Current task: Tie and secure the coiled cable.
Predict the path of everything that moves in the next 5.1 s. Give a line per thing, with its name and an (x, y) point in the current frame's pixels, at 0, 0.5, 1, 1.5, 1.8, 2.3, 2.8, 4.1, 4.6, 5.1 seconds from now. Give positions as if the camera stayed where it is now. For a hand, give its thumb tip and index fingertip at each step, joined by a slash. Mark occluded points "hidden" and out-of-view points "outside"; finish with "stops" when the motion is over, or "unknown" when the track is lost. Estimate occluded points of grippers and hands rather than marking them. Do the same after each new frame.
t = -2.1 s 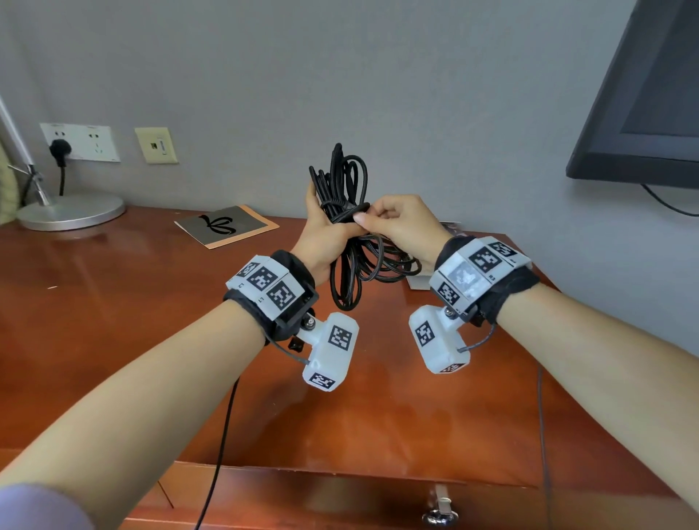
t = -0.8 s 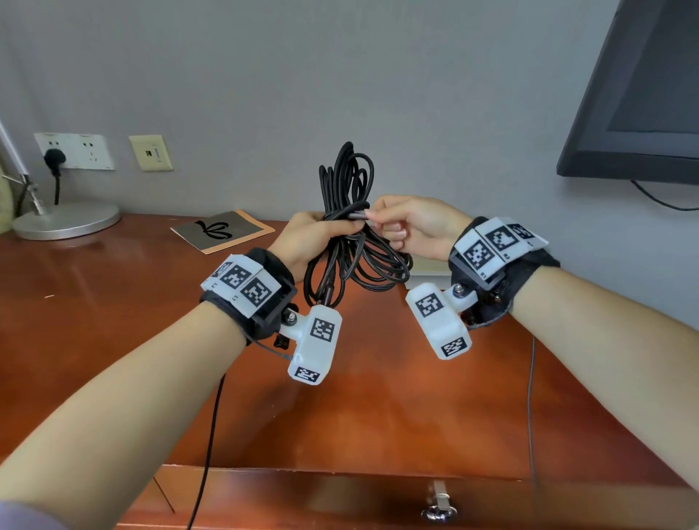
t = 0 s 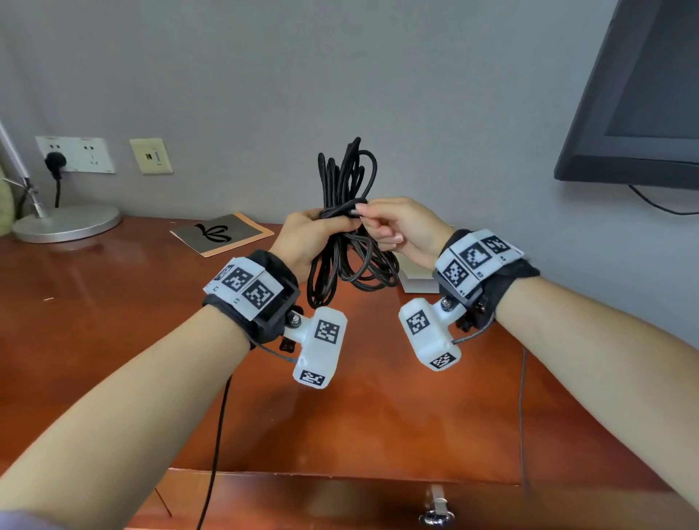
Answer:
coiled black cable: (345, 222) (335, 221) (298, 220) (312, 222) (315, 216) (314, 217) (325, 224) (374, 214) (372, 211) (367, 198)
left hand: (358, 225)/(355, 221) (355, 225)/(374, 221) (316, 217)/(319, 218) (332, 217)/(337, 213) (330, 216)/(330, 212) (329, 215)/(327, 213) (343, 229)/(353, 226) (384, 237)/(348, 194) (396, 254)/(401, 236) (376, 242)/(377, 244)
right hand: (357, 206)/(376, 223) (348, 197)/(346, 210) (354, 183)/(354, 202) (325, 207)/(338, 212) (343, 202)/(355, 205) (383, 209)/(396, 222) (366, 196)/(362, 229) (348, 199)/(348, 202) (350, 189)/(343, 197) (334, 194)/(337, 193)

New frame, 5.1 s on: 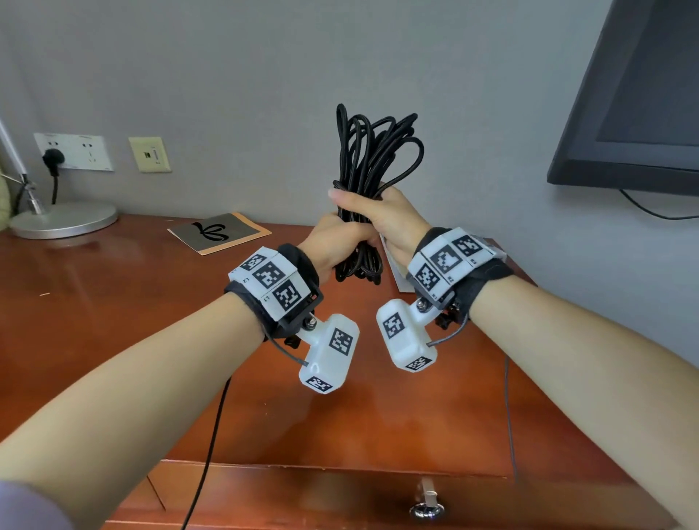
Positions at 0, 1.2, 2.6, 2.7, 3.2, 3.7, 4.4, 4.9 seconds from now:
coiled black cable: (363, 197) (337, 196) (361, 208) (364, 209) (370, 219) (369, 236) (355, 239) (356, 235)
left hand: (371, 240)/(372, 242) (359, 237)/(362, 245) (369, 247)/(369, 245) (373, 250)/(373, 249) (377, 259)/(380, 255) (390, 194)/(332, 153) (363, 189)/(352, 187) (348, 186)/(341, 180)
right hand: (330, 192)/(333, 192) (363, 203)/(393, 225) (350, 199)/(335, 206) (348, 198)/(339, 202) (346, 210)/(345, 210) (349, 245)/(351, 237) (342, 256)/(349, 252) (335, 256)/(349, 234)

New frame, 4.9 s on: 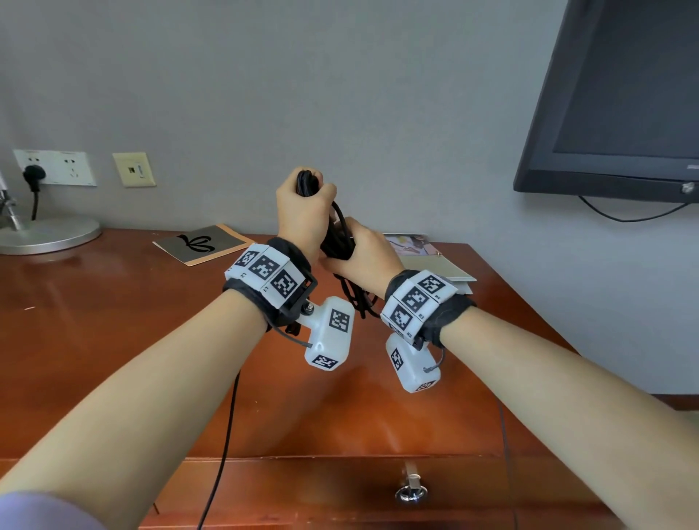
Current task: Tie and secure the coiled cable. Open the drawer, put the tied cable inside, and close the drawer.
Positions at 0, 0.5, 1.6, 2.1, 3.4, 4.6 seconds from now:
coiled black cable: (339, 240) (344, 250) (318, 228) (340, 239) (451, 412) (427, 435)
wooden drawer with ring pull: (411, 483) (411, 483) (411, 483) (411, 483) (413, 485) outside
left hand: (329, 195)/(323, 190) (323, 192)/(316, 186) (306, 194)/(298, 186) (336, 187)/(326, 190) (405, 497)/(399, 512) outside
right hand: (320, 260)/(332, 240) (344, 282)/(349, 254) (306, 256)/(316, 237) (330, 260)/(337, 243) (438, 447)/(443, 409) (422, 482)/(425, 446)

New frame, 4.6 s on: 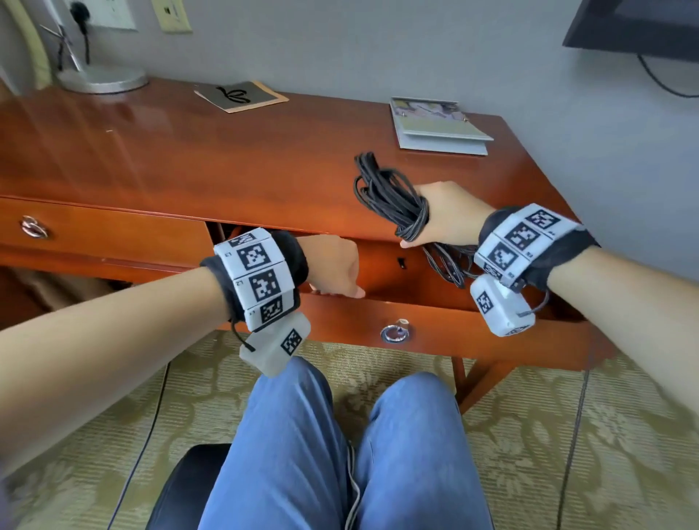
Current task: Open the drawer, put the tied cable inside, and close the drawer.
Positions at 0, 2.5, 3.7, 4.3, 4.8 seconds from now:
coiled black cable: (408, 214) hidden (390, 276) (386, 299) (386, 299)
wooden drawer with ring pull: (395, 328) (400, 493) (400, 493) (400, 493) (397, 425)
left hand: (367, 288)/(340, 293) (396, 297)/(389, 292) (374, 296)/(375, 254) unknown
right hand: (400, 244)/(405, 221) (384, 300)/(389, 288) (376, 299)/(380, 253) unknown

